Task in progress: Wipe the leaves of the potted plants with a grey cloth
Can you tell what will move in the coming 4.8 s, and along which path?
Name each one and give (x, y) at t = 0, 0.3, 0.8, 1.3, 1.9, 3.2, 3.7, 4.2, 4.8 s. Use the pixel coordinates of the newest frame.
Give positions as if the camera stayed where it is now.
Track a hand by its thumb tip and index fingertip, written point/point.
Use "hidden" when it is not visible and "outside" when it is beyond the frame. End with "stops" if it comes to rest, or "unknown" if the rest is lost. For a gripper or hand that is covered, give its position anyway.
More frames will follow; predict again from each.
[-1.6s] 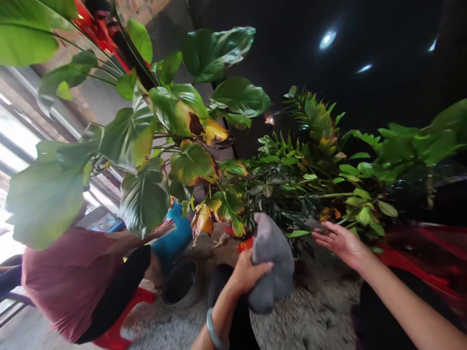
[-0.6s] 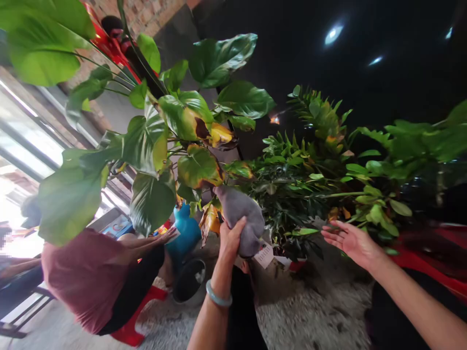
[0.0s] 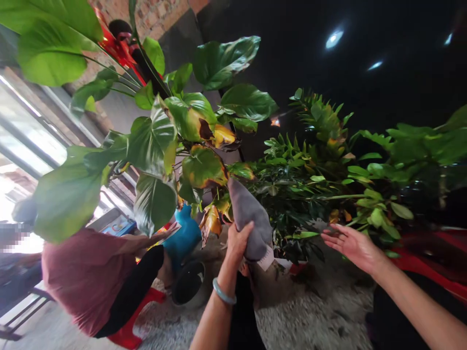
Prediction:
grey cloth: (250, 220) (290, 289) (309, 273) (319, 236) (326, 249) (302, 267) (289, 265) (290, 275) (270, 272)
left hand: (257, 226)/(251, 226) (286, 279)/(284, 273) (307, 264)/(302, 259) (324, 234)/(321, 231) (328, 247)/(327, 241) (303, 263)/(302, 257) (290, 266)/(290, 259) (286, 276)/(287, 270) (272, 263)/(269, 258)
right hand: (332, 230)/(332, 225) (333, 231)/(333, 227) (334, 228)/(335, 228) (340, 224)/(339, 230) (342, 225)/(341, 232) (344, 224)/(341, 228) (337, 223)/(335, 227) (331, 225)/(332, 227) (333, 226)/(332, 227)

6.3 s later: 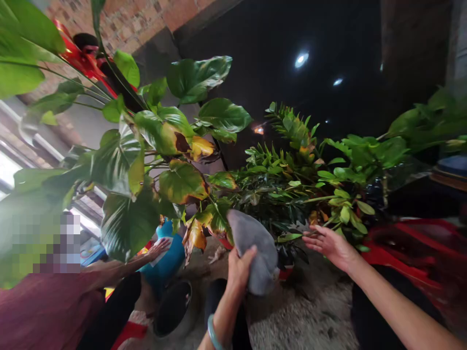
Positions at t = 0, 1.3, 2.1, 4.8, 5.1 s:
grey cloth: (255, 251) (299, 262) (287, 193) (332, 248) (316, 254)
left hand: (259, 246)/(255, 246) (300, 253)/(300, 248) (286, 186)/(285, 185) (246, 239)/(246, 238) unknown
right hand: (313, 229)/(312, 227) (318, 236)/(318, 236) (319, 225)/(318, 226) (323, 230)/(324, 226) (310, 235)/(312, 239)

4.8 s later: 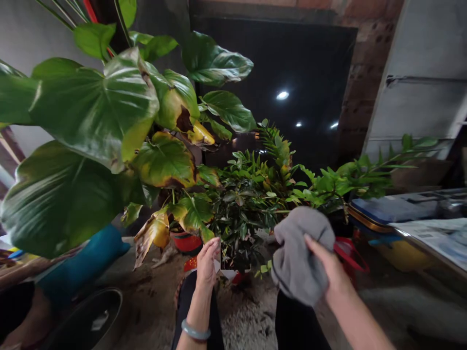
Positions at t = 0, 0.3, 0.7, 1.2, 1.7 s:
grey cloth: (301, 254) (284, 259) (293, 222) (286, 272) (285, 292)
right hand: (299, 237)/(295, 235) (282, 242)/(282, 246) (292, 223)/(294, 218) (285, 262)/(286, 256) (284, 277)/(277, 272)

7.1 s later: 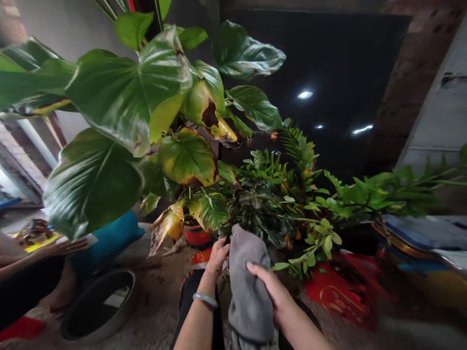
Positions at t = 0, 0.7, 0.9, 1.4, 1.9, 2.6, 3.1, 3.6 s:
grey cloth: (250, 284) (296, 285) (308, 226) (312, 232) (315, 253) (324, 230) (326, 256) (297, 292)
right hand: (245, 261)/(239, 265) (293, 254)/(286, 253) (312, 215)/(310, 214) (318, 217)/(313, 214) (321, 231)/(313, 232) (330, 214)/(324, 214) (325, 233)/(320, 234) (305, 250)/(297, 250)

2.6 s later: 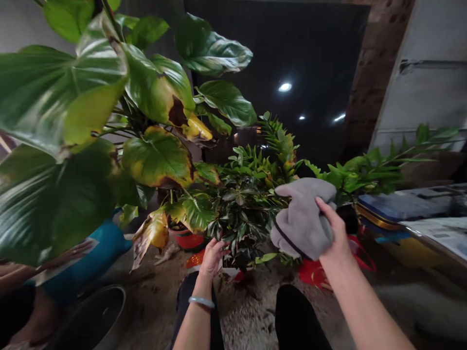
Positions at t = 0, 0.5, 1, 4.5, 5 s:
grey cloth: (304, 219) (308, 244) (284, 282) (211, 253) (261, 269)
right hand: (308, 203)/(304, 204) (305, 222)/(301, 223) (288, 241)/(282, 242) (211, 250)/(212, 234) (257, 249)/(253, 243)

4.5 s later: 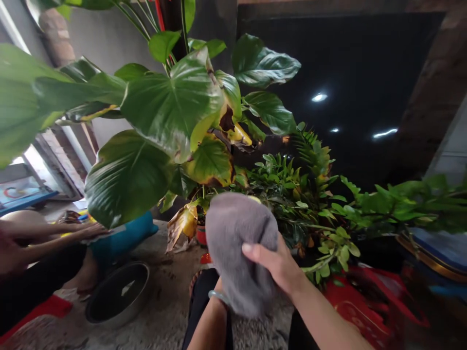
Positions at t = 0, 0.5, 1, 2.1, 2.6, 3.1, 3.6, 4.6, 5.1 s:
grey cloth: (242, 250) (287, 279) (314, 278) hidden (321, 344) (315, 327) (334, 321) (293, 310) (300, 314)
right hand: (244, 247)/(242, 232) (286, 258)/(279, 251) (312, 254)/(306, 252) unknown

